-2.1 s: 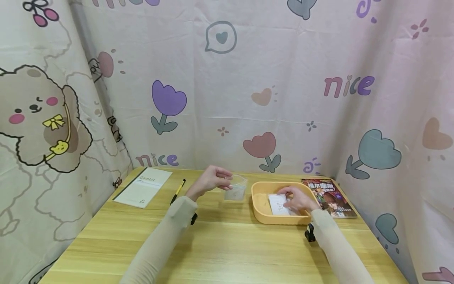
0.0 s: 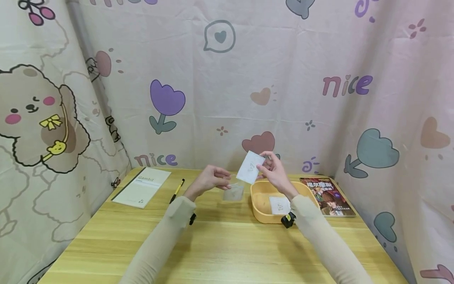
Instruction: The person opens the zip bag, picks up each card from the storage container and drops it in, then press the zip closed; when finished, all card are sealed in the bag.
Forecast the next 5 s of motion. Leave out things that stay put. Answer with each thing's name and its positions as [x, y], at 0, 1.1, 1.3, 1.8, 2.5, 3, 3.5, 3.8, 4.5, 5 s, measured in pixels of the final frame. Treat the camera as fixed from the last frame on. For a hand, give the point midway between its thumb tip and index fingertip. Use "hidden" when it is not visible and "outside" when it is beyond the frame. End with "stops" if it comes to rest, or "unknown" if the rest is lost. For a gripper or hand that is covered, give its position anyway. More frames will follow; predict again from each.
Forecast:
white paper card: [250, 167] [237, 171] [237, 173] [235, 181] [232, 192] hidden hidden hidden hidden hidden
right hand: [255, 162] [240, 164] [239, 166] [237, 173] [239, 178] [247, 182] [261, 189] [269, 193] [282, 203] [281, 207]

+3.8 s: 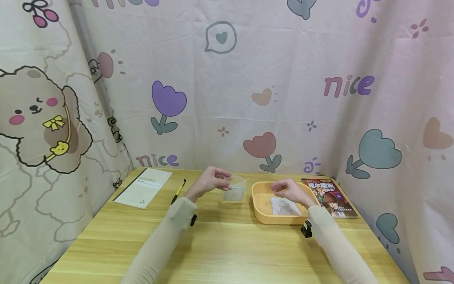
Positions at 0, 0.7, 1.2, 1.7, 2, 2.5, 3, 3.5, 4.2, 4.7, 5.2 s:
white paper card: [284, 206] [284, 206] [284, 206] [282, 206] [282, 204] [277, 203] [267, 193] [260, 183] [246, 168] [241, 169] [239, 174]
right hand: [270, 193] [283, 204] [282, 208] [282, 203] [282, 199] [278, 194] [270, 184] [263, 175] [251, 162] [243, 162] [240, 167]

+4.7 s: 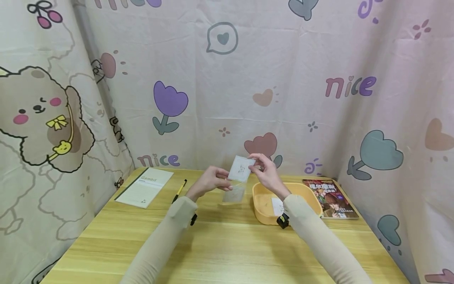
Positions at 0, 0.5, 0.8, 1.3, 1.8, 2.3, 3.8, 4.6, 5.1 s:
white paper card: [240, 170] [239, 174] [237, 180] [234, 188] [234, 194] hidden hidden hidden hidden
right hand: [244, 163] [241, 168] [238, 172] [238, 178] [239, 180] [246, 184] [282, 201] [282, 208] [281, 203]

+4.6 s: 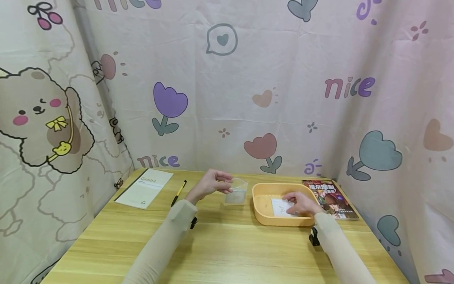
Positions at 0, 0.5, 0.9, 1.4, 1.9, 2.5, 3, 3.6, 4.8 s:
white paper card: [283, 207] [282, 206] [278, 205] [270, 195] [262, 187] [252, 176] [244, 166] [239, 171] [234, 178]
right hand: [282, 209] [281, 203] [278, 198] [273, 189] [266, 182] [257, 171] [250, 163] [244, 165] [239, 171]

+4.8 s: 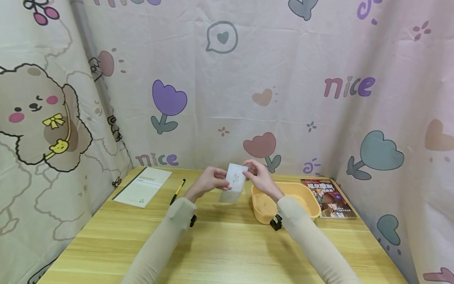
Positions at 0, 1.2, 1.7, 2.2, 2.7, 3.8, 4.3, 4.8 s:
white paper card: [236, 177] [231, 193] hidden hidden hidden hidden hidden hidden
right hand: [238, 170] [237, 179] [244, 181] [259, 190] [271, 196] [283, 209] [281, 206] [276, 195]

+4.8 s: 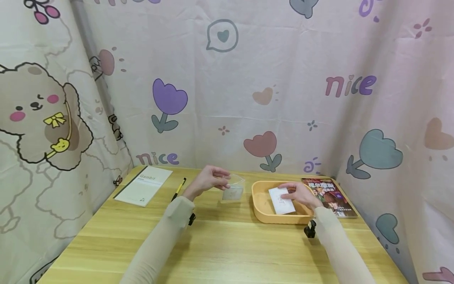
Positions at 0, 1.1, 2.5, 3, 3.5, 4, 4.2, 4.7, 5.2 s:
white paper card: [282, 200] [264, 184] [242, 162] [240, 169] [237, 177] [237, 179] [236, 182] [233, 189] [232, 193]
right hand: [277, 194] [264, 177] [248, 159] [243, 163] [238, 170] [239, 171] [238, 174] [236, 179] [234, 184]

